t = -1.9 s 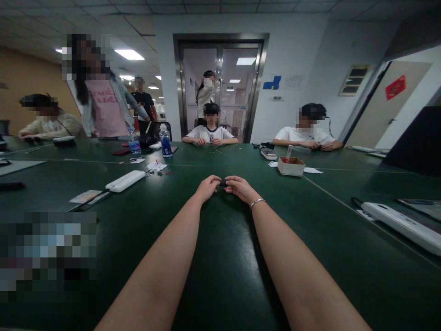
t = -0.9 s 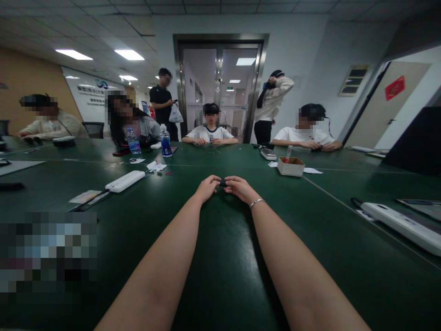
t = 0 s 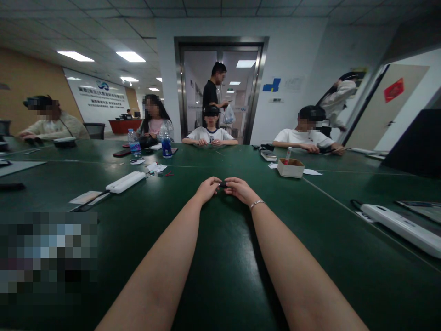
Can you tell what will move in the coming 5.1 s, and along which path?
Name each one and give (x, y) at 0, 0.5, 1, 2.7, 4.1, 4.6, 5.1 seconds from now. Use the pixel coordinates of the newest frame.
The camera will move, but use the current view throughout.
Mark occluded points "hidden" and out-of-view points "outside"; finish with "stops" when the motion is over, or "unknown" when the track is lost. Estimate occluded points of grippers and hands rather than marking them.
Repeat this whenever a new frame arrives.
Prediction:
black binder clip: (223, 185) (223, 184) (223, 185) hidden hidden (423, 286) (423, 286)

